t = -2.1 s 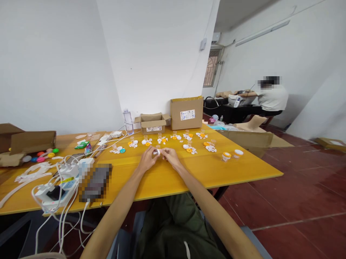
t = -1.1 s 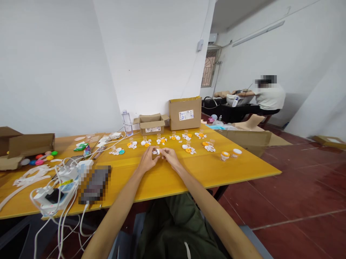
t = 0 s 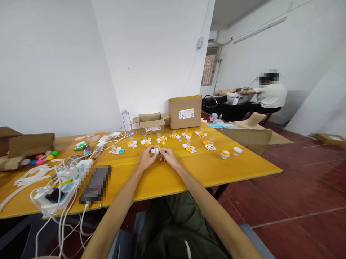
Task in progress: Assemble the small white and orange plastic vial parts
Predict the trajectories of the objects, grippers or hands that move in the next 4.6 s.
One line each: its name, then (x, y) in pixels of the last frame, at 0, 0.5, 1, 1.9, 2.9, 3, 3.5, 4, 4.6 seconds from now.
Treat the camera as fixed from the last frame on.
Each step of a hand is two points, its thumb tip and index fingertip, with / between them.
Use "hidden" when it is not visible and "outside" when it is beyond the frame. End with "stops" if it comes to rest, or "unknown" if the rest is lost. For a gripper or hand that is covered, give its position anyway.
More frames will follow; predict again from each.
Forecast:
clear plastic vial cup: hidden hidden (165, 148) (158, 150) (156, 150) (156, 150) (153, 150) stops
left hand: (157, 152)/(157, 150) (152, 151)/(151, 148) (152, 153)/(151, 150) (157, 153)/(156, 148) (154, 146)/(152, 155) stops
right hand: (156, 148)/(157, 156) (158, 152)/(154, 142) (160, 148)/(159, 145) (155, 152)/(156, 148) (154, 153)/(155, 150) (154, 153)/(155, 150) (153, 150)/(154, 153) (152, 153)/(155, 152) (152, 152)/(154, 156)

